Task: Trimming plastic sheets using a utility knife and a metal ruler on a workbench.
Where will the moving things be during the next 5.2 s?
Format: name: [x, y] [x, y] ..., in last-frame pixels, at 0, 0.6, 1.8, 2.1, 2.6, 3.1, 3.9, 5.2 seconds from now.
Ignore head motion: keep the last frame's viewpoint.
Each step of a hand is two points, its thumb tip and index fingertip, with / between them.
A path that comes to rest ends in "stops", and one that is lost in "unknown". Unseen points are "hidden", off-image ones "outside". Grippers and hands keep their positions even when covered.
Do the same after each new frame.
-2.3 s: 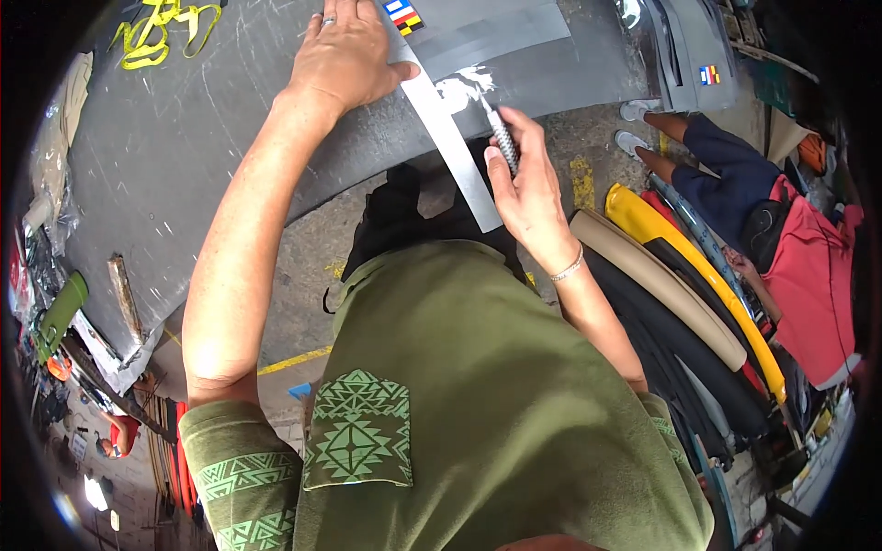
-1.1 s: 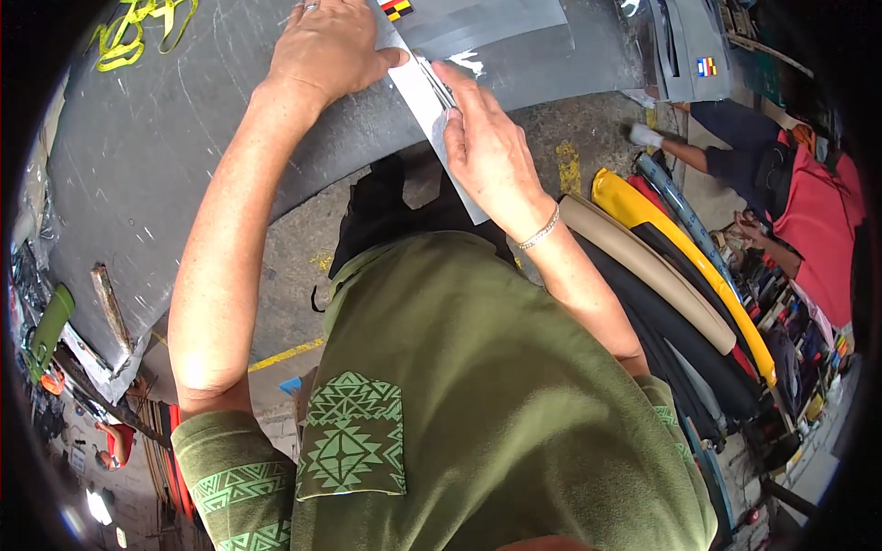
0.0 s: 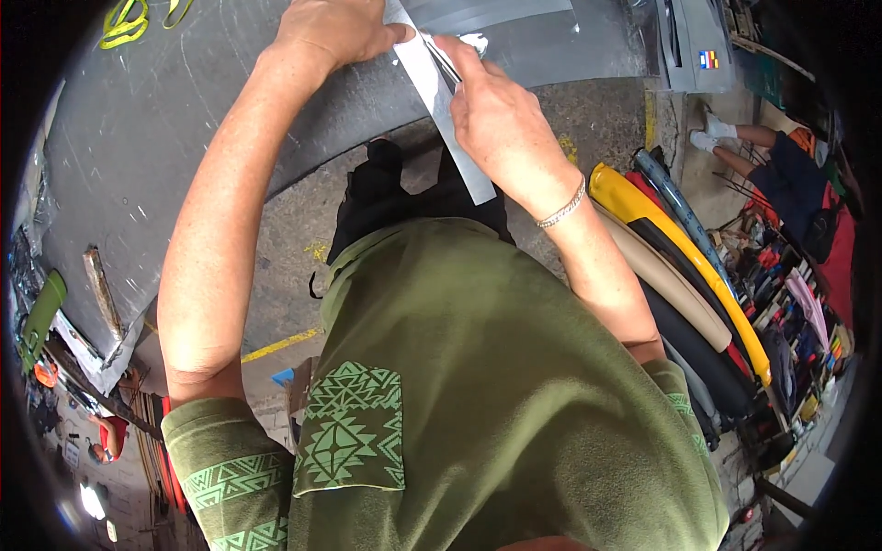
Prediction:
long metal ruler: [416, 58] [414, 58] [418, 71] [418, 71] [420, 71] [420, 71] [422, 66] [384, 11]
utility knife: [444, 62] [609, 36] [412, 20] [412, 21] [416, 22] [416, 23] hidden [535, 135]
right hand: [451, 102]/[453, 46] [600, 39]/[535, 17] outside outside outside outside outside [527, 154]/[525, 130]

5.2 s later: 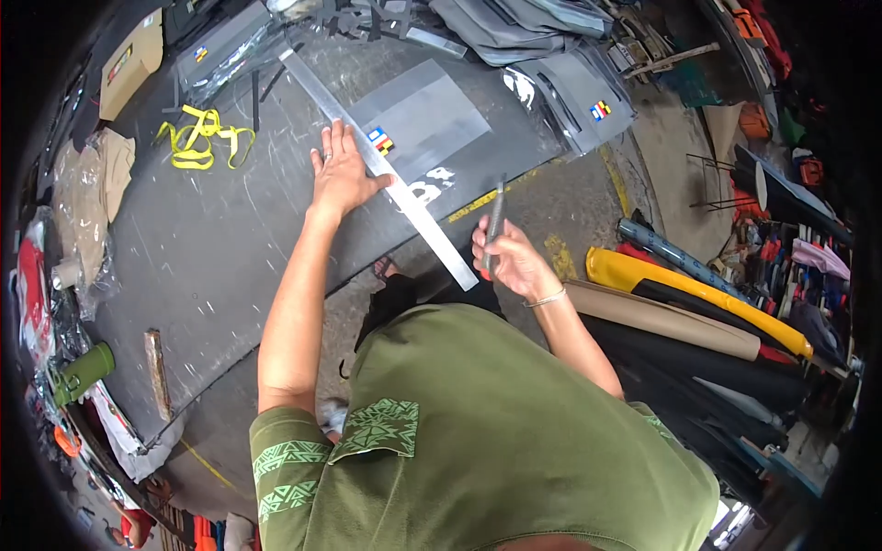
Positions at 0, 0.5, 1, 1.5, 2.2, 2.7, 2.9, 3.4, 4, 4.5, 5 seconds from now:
long metal ruler: [378, 164] [376, 140] [435, 103] [463, 123] [378, 156] [387, 172] stops
utility knife: [493, 229] [469, 222] [534, 217] [546, 239] [470, 255] [460, 230] [459, 227] [462, 242] [453, 223] [457, 220] [457, 217]
grey panel with clear plastic sheet and flag patch: [425, 134] [425, 134] [416, 149] [375, 157] [431, 136] stops
left hand: [392, 180]/[347, 124] [383, 178]/[347, 137] [404, 183]/[387, 149] [364, 187]/[334, 158] [379, 164]/[346, 133] [378, 158]/[342, 120] stops
right hand: [491, 244]/[487, 228] [467, 237]/[477, 218] [524, 216]/[536, 211] [533, 234]/[542, 226] [466, 259]/[474, 247] [450, 238]/[452, 238] [445, 235]/[447, 239] [451, 246]/[457, 250] [437, 227]/[438, 234] stops

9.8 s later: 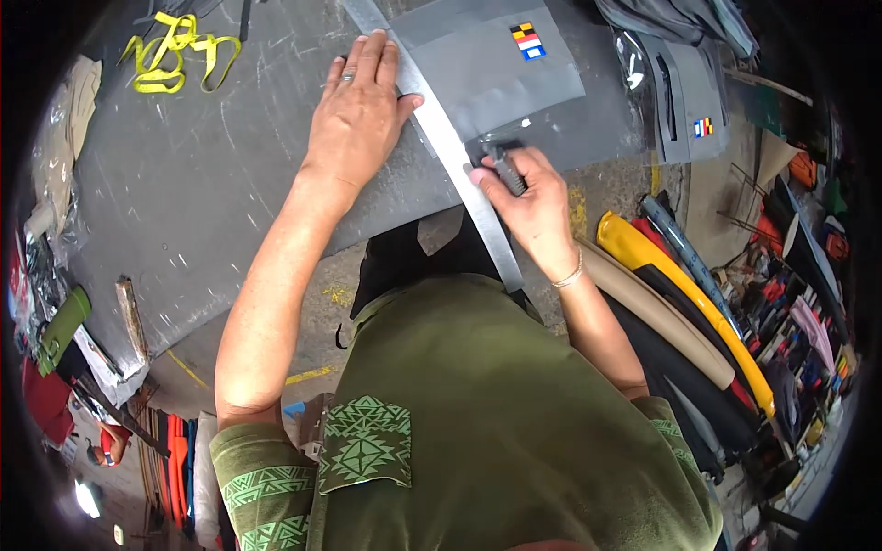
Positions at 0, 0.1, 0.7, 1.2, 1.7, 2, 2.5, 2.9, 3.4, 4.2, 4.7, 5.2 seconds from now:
utility knife: [506, 169] [481, 188] [468, 194] [477, 187] [422, 56] [420, 59] [420, 60] [419, 57] [416, 57] [521, 50] outside outside
right hand: [483, 180]/[498, 158] [471, 200]/[487, 169] [468, 208]/[477, 173] [474, 205]/[484, 162] [442, 90]/[436, 37] [440, 87]/[427, 39] [441, 87]/[426, 40] [441, 87]/[424, 38] [438, 85]/[421, 36] [534, 19]/outside outside outside

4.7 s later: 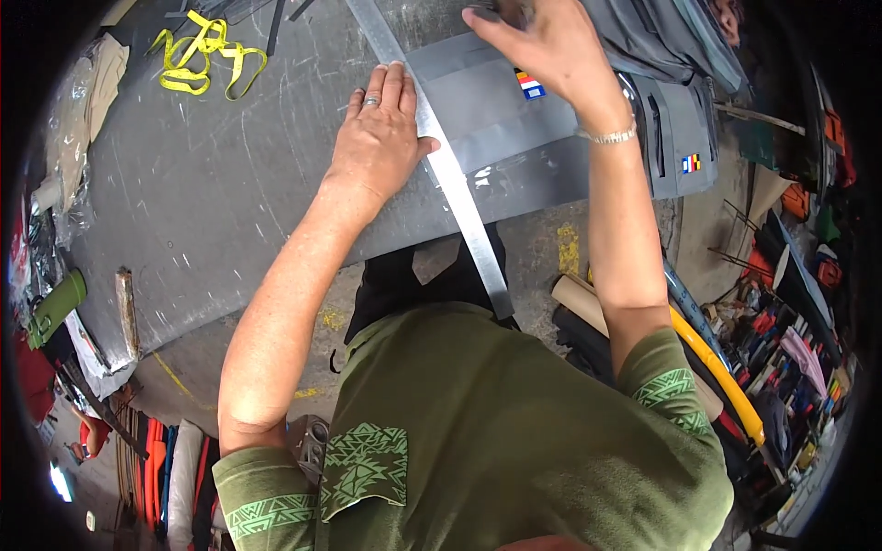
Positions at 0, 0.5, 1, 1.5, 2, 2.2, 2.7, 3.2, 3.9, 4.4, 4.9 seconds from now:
long metal ruler: [437, 145] [436, 146] [438, 146] [439, 150] [438, 149] [442, 148] [442, 150] [453, 143] [429, 107] [496, 32] [460, 6]
utility knife: [515, 11] [401, 32] [406, 47] [409, 49] [409, 52] [412, 52] [414, 59] [424, 50] [497, 247] [583, 176] [547, 106]
grey panel with clear plastic sheet and flag patch: [493, 110] [493, 110] [493, 110] [493, 110] [493, 110] [493, 110] [493, 110] [493, 110] [493, 110] [476, 118] [339, 155]
left hand: [437, 139]/[409, 75] [437, 140]/[410, 76] [436, 138]/[411, 76] [436, 138]/[410, 76] [436, 138]/[409, 75] [439, 137]/[412, 74] [438, 138]/[414, 75] [442, 133]/[419, 69] [433, 102]/[407, 59] [407, 87]/[385, 65] [265, 122]/[250, 103]
right hand: [477, 30]/outside outside outside outside outside outside outside outside [484, 263]/[510, 247] [569, 184]/[598, 170] [534, 114]/[562, 86]

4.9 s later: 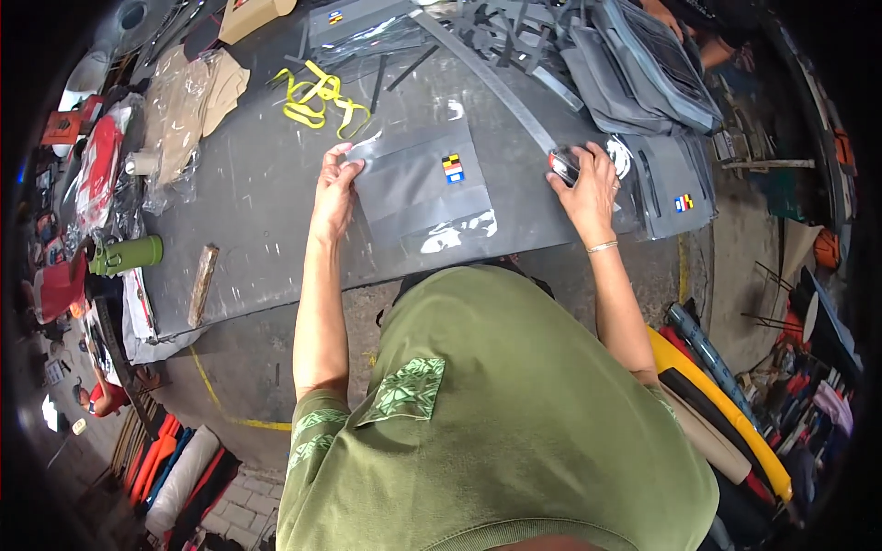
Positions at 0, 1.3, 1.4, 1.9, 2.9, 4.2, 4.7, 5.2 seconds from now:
utility knife: [565, 167] [588, 174] stops
grey panel with clear plastic sheet and flag patch: [418, 186] [434, 205] [437, 201] [444, 188] [429, 186] stops
left hand: [365, 159]/[354, 144] [441, 152]/[431, 126] [443, 151]/[433, 124] [402, 138]/[400, 125] [490, 209]/[494, 179] [490, 211]/[475, 178] [495, 210]/[480, 178] [499, 213]/[486, 178]
right hand: [555, 173]/[574, 150] [459, 172]/[461, 174] [462, 169]/[463, 171] [541, 147]/[530, 144] [472, 113]/[467, 117] [477, 56]/[498, 31] [530, 167]/[539, 154] [560, 182]/[592, 166]

